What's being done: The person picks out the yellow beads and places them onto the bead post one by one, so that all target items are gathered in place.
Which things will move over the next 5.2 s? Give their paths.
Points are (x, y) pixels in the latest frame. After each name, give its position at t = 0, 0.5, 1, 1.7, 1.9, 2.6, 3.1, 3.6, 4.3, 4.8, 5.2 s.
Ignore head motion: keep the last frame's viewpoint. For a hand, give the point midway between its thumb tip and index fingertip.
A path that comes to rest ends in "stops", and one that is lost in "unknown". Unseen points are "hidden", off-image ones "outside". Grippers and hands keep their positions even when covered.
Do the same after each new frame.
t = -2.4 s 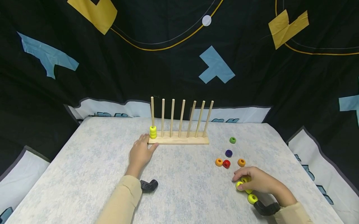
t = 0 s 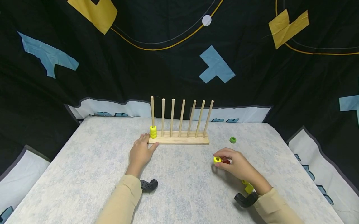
yellow bead: (217, 160) (200, 148) (191, 131) (185, 101) (183, 97) (170, 93) (155, 94) (152, 96) (153, 125) stops
right hand: (209, 159) (193, 148) (185, 131) (180, 101) (177, 96) (165, 92) (151, 94) (147, 95) (153, 99) (161, 114) (171, 126)

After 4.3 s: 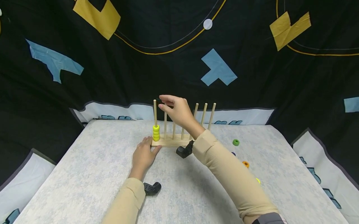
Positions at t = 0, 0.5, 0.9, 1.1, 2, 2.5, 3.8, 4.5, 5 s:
yellow bead: (259, 181) (259, 181) (259, 181) (259, 181) (259, 181) (259, 181) (255, 180) (253, 176) (242, 166)
right hand: (155, 102) (163, 116) (173, 128) (179, 132) (219, 141) (235, 156) (246, 179) (245, 176) (235, 164)

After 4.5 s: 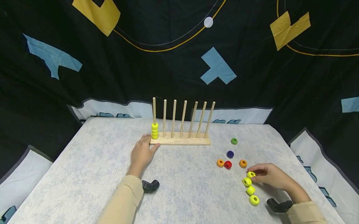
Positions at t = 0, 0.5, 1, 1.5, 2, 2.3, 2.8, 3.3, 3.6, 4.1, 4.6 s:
yellow bead: (251, 175) (241, 164) (222, 153) (202, 144) (193, 125) (191, 112) (183, 100) (171, 95) (161, 95) (154, 96) (154, 99)
right hand: (243, 175) (233, 163) (215, 153) (197, 144) (188, 126) (185, 113) (178, 100) (165, 95) (156, 95) (149, 97) (148, 99)

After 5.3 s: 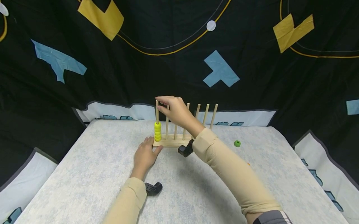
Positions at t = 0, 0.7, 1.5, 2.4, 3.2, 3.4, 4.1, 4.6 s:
right hand: (152, 104) (175, 126) (212, 147) (240, 179) (243, 180) (243, 178) (240, 180) (237, 179)

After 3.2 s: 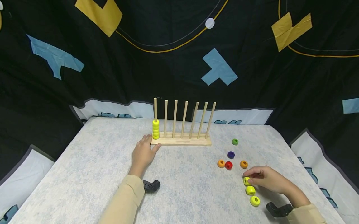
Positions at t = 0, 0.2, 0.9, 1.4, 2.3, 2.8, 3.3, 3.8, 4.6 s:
yellow bead: (247, 181) (247, 180) (246, 179) (244, 178) (240, 177) (240, 175) (235, 162) (222, 155) (193, 150)
right hand: (240, 178) (240, 176) (238, 178) (235, 177) (230, 176) (231, 174) (227, 161) (214, 155) (186, 149)

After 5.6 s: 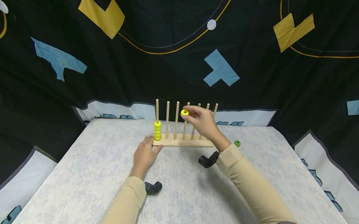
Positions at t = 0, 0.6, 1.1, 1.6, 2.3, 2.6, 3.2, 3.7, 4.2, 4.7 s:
yellow bead: (185, 113) (175, 95) (164, 95) (157, 97) (157, 120) stops
right hand: (179, 113) (169, 94) (158, 95) (152, 96) (155, 101) (161, 113) (181, 138) (208, 143) (229, 157) (242, 177)

